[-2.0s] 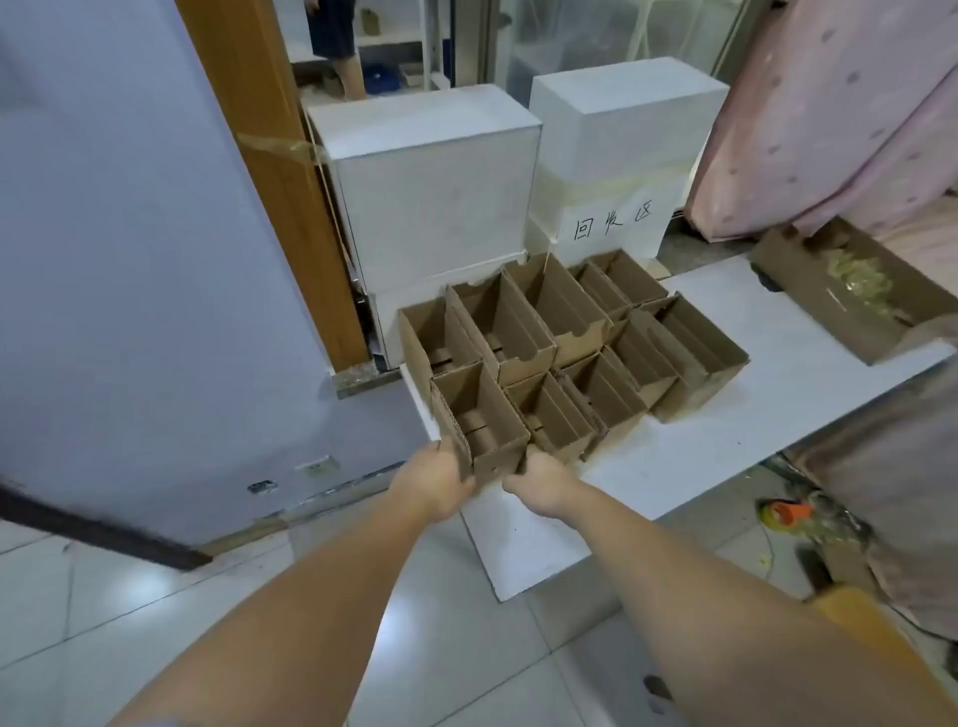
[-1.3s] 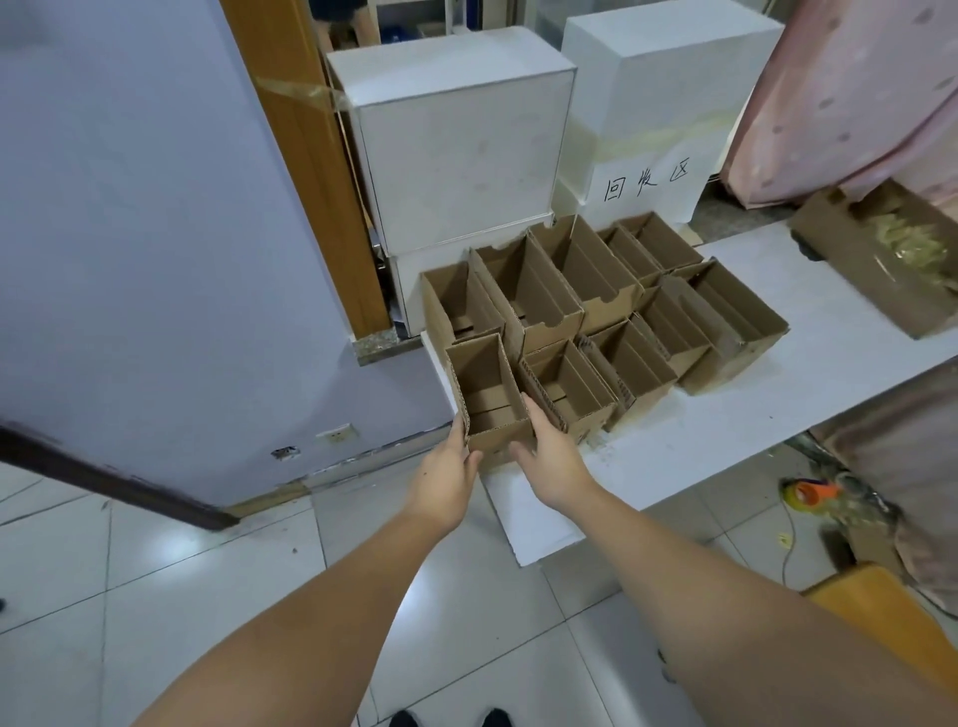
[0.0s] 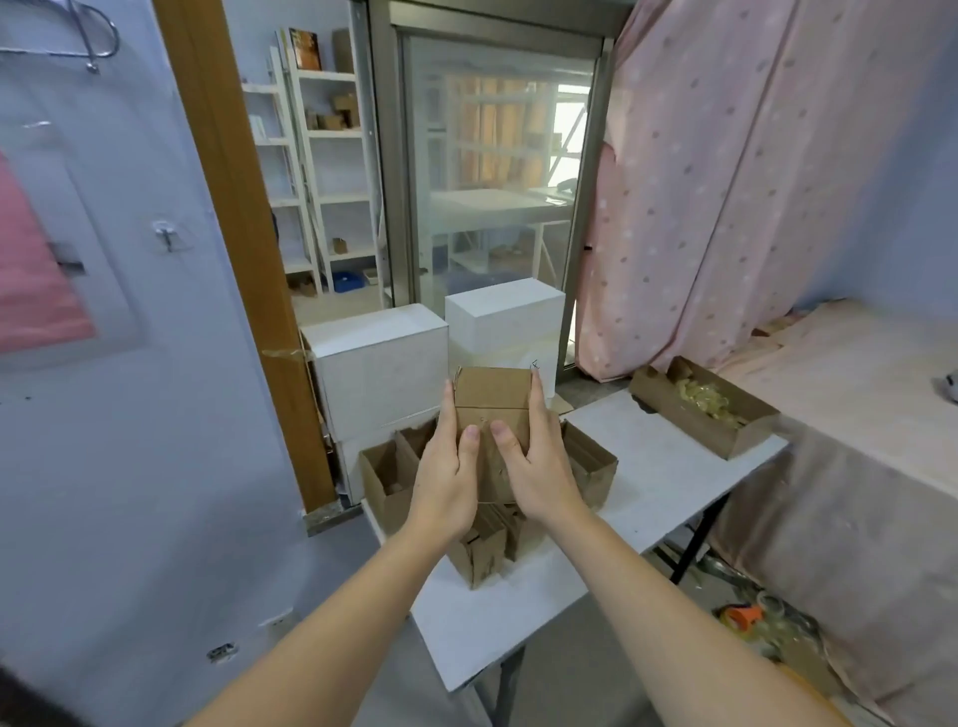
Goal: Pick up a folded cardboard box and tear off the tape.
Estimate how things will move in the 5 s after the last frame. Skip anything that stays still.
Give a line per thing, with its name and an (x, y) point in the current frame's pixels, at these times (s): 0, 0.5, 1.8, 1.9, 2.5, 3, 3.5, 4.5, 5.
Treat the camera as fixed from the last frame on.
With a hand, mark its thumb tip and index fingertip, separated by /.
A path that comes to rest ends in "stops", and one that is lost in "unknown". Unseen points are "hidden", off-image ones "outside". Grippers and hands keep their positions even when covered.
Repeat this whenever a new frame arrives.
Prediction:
small brown cardboard box: (493, 429) (587, 410) (576, 337) (574, 337) (599, 346) (635, 357) (632, 367) (643, 366) (660, 375)
strip of clear yellowish tape: hidden hidden hidden hidden (606, 359) (645, 372) (639, 373) (641, 360) (646, 359)
left hand: (472, 420)/(447, 376) (581, 409)/(553, 373) (575, 330)/(553, 316) (573, 331)/(552, 317) (599, 339)/(576, 330) (632, 362)/(620, 338) (633, 361)/(596, 359) (627, 362)/(614, 355) (647, 355)/(629, 349)
right hand: (496, 416)/(536, 365) (598, 401)/(610, 358) (582, 335)/(585, 312) (580, 335)/(583, 312) (605, 344)/(606, 322) (637, 357)/(632, 334) (655, 390)/(631, 355) (660, 382)/(636, 349) (656, 362)/(636, 349)

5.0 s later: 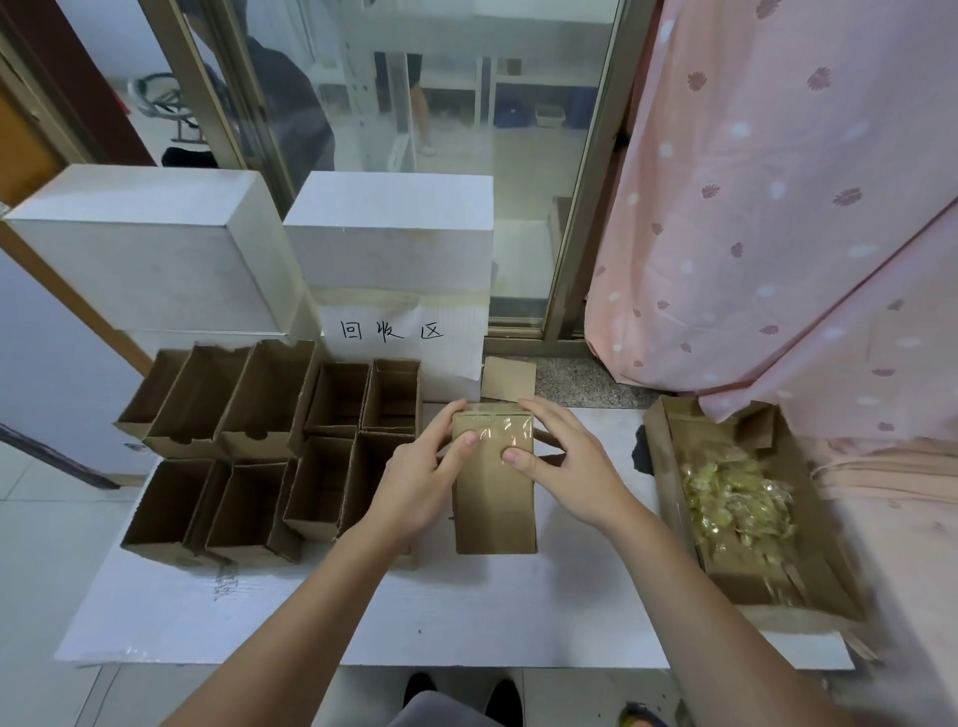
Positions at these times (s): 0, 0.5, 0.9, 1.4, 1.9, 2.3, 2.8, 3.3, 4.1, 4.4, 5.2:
strip of clear yellowish tape: (494, 433) (502, 444) (501, 450) (490, 437) (486, 433) (490, 425) (486, 428) (498, 432) (502, 418) (508, 414) (509, 426)
left hand: (477, 432)/(475, 397) (484, 433)/(479, 409) (481, 437)/(476, 414) (496, 444)/(478, 408) (505, 447)/(474, 409) (497, 435)/(477, 397) (506, 445)/(473, 407) (474, 411)/(476, 395) (529, 491)/(466, 380) stops
right hand: (504, 450)/(516, 399) (523, 434)/(519, 420) (529, 419)/(521, 429) (519, 425)/(513, 418) (497, 457)/(500, 405) (488, 484)/(510, 389) (482, 501)/(497, 391) (482, 459)/(498, 421) (487, 462)/(498, 400) (499, 425)/(508, 404) (513, 429)/(505, 404)

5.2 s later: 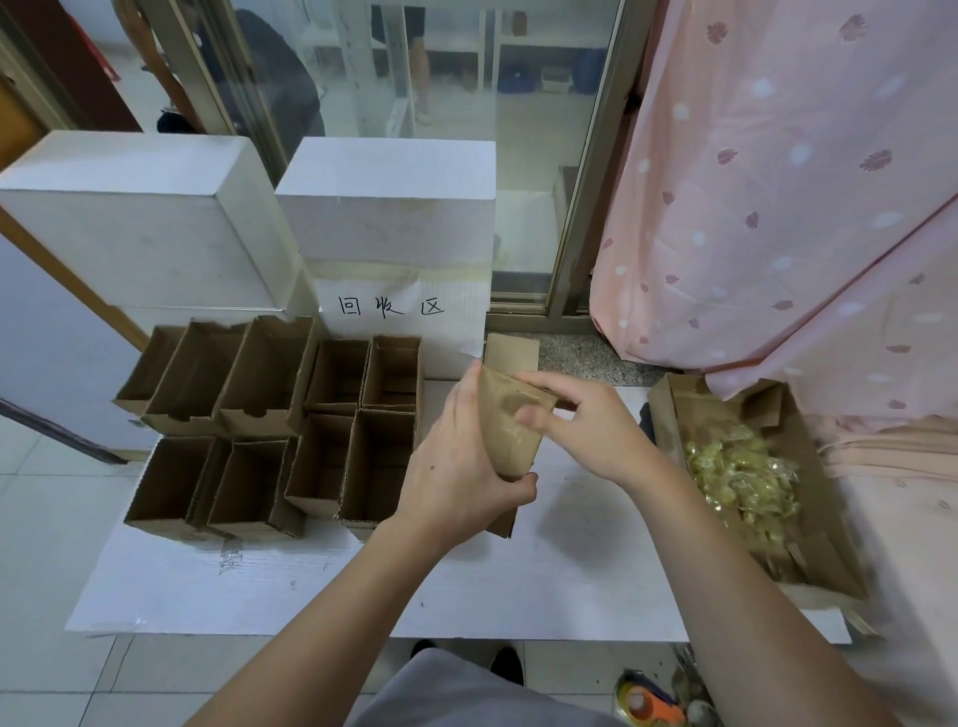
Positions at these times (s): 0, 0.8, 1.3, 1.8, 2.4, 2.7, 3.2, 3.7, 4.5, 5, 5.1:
small brown cardboard box: (504, 444) (499, 436) (492, 427) (485, 413) (484, 405) (483, 407) (487, 409) (470, 410) (466, 421) (477, 424) (479, 427)
strip of clear yellowish tape: (510, 405) (509, 414) (504, 401) (506, 390) (501, 383) (500, 376) (485, 384) (479, 383) (455, 350) (444, 345) (446, 345)
left hand: (535, 475)/(474, 355) (524, 482)/(488, 372) (521, 473)/(486, 379) (507, 488)/(488, 391) (503, 484)/(482, 392) (518, 491)/(476, 389) (532, 456)/(469, 365) (510, 438)/(454, 359) (494, 400)/(440, 357) (499, 401)/(431, 349) (506, 415)/(436, 346)
right hand: (515, 408)/(507, 382) (496, 408)/(490, 386) (514, 362)/(504, 377) (519, 371)/(517, 382) (510, 379)/(501, 379) (513, 363)/(506, 369) (492, 365)/(488, 373) (476, 414)/(457, 363) (471, 386)/(480, 361) (476, 380)/(471, 348) (470, 385)/(470, 347)

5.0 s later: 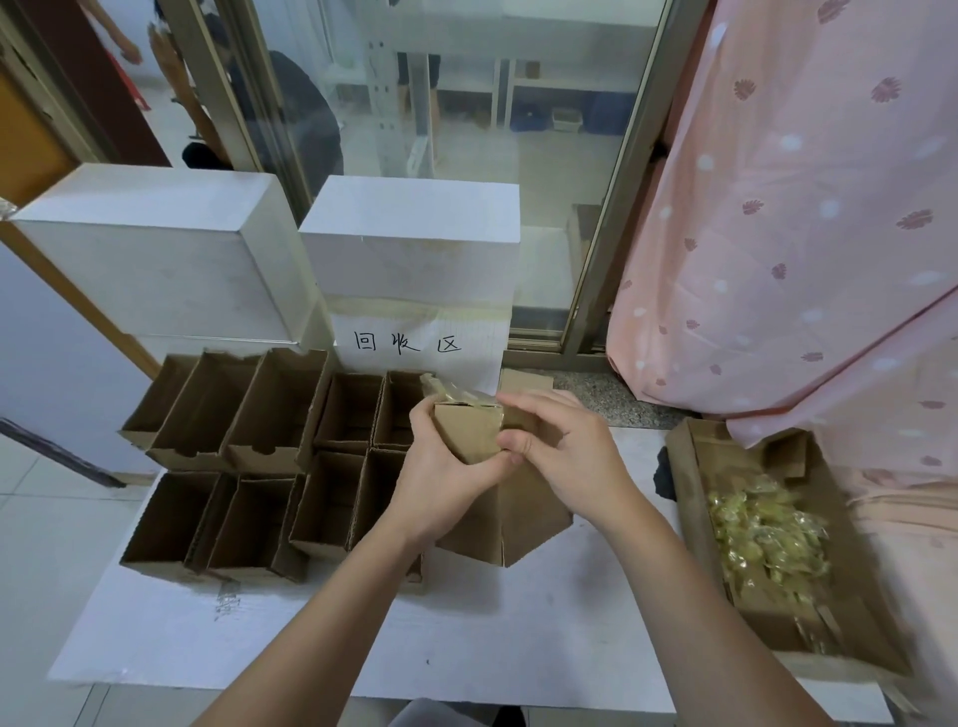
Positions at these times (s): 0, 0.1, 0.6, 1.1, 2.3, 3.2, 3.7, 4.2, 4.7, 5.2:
small brown cardboard box: (500, 480) (502, 483) (513, 483) (508, 489) (509, 532) (503, 497) (494, 489) (499, 486) (499, 468) (517, 455)
strip of clear yellowish tape: (467, 394) (470, 394) (478, 395) (483, 400) (486, 437) (465, 417) (459, 419) (465, 424) (486, 420) (512, 418)
left hand: (524, 457)/(452, 396) (532, 472)/(457, 392) (535, 469)/(465, 391) (547, 471)/(469, 391) (532, 522)/(471, 422) (509, 464)/(447, 383) (500, 492)/(440, 394) (498, 498)/(463, 397) (517, 492)/(468, 380) (517, 490)/(492, 374)
right hand: (499, 432)/(495, 397) (494, 437)/(495, 398) (512, 398)/(509, 405) (523, 408)/(520, 417) (513, 453)/(513, 459) (500, 434)/(487, 416) (496, 423)/(480, 425) (503, 442)/(484, 436) (511, 429)/(502, 415) (538, 431)/(529, 430)

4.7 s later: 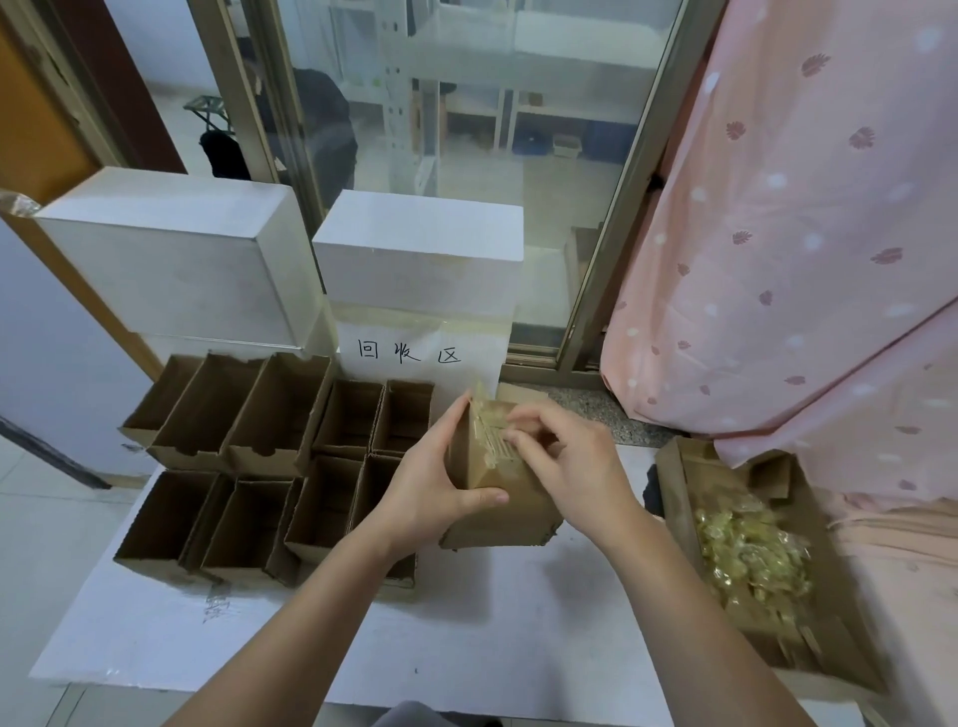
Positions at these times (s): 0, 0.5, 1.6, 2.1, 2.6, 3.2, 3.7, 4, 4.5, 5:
small brown cardboard box: (498, 472) (515, 461) (511, 466) (512, 465) (502, 463) (501, 462) (512, 469) (504, 474) (504, 483) (502, 492)
strip of clear yellowish tape: (488, 426) (512, 425) (494, 409) (494, 411) (492, 409) (484, 411) (505, 411) (484, 426) (485, 432) (477, 441)
left hand: (515, 497)/(470, 388) (514, 495)/(494, 383) (531, 473)/(471, 379) (523, 483)/(477, 385) (512, 485)/(476, 380) (513, 484)/(470, 382) (517, 498)/(484, 390) (514, 502)/(474, 397) (512, 514)/(481, 407) (506, 514)/(463, 407)
right hand: (511, 435)/(504, 421) (536, 438)/(529, 437) (512, 421)/(514, 431) (508, 438)/(500, 433) (513, 428)/(500, 407) (491, 446)/(488, 435) (533, 398)/(525, 398) (504, 445)/(482, 443) (483, 460)/(498, 459) (471, 450)/(489, 451)

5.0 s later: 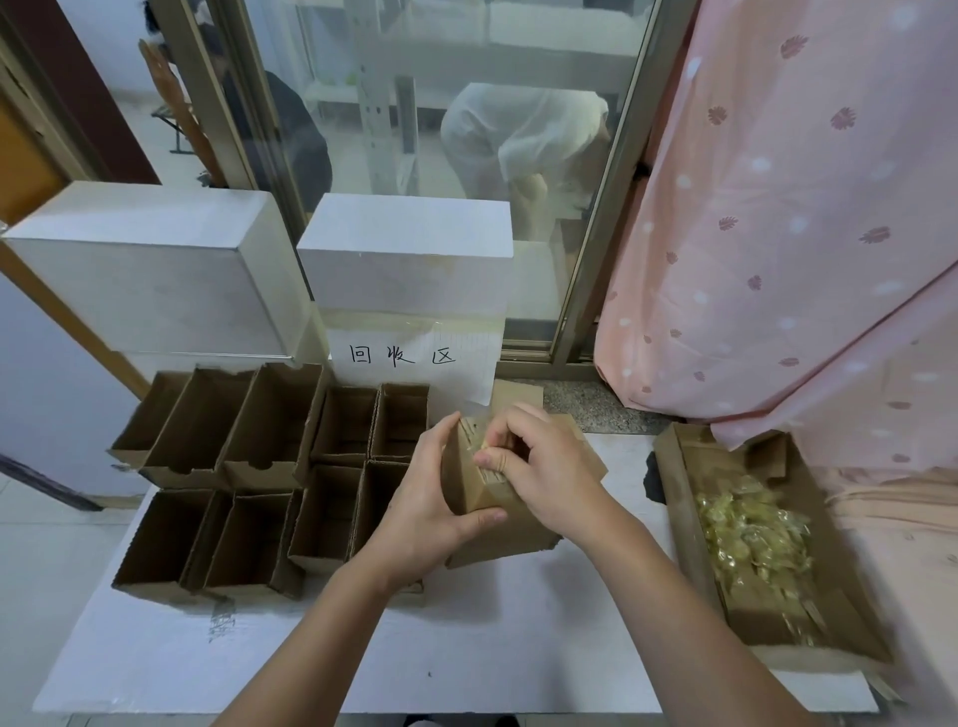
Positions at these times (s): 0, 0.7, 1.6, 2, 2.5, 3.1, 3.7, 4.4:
small brown cardboard box: (507, 493) (511, 496) (509, 487) (502, 475) (507, 468) (498, 472) (498, 473) (521, 469)
strip of clear yellowish tape: (479, 444) (490, 445) (494, 444) (494, 442) (511, 429) (501, 447) (515, 444) (538, 441)
left hand: (513, 515)/(462, 410) (511, 507)/(479, 422) (512, 504)/(489, 431) (510, 511)/(490, 438) (513, 506)/(487, 433) (501, 517)/(479, 446) (501, 516)/(483, 442) (527, 512)/(502, 440)
right hand: (474, 453)/(492, 453) (494, 436)/(500, 450) (499, 447)/(488, 438) (499, 451)/(494, 440) (523, 428)/(516, 424) (503, 440)/(508, 441) (516, 438)/(527, 446) (545, 443)/(533, 416)

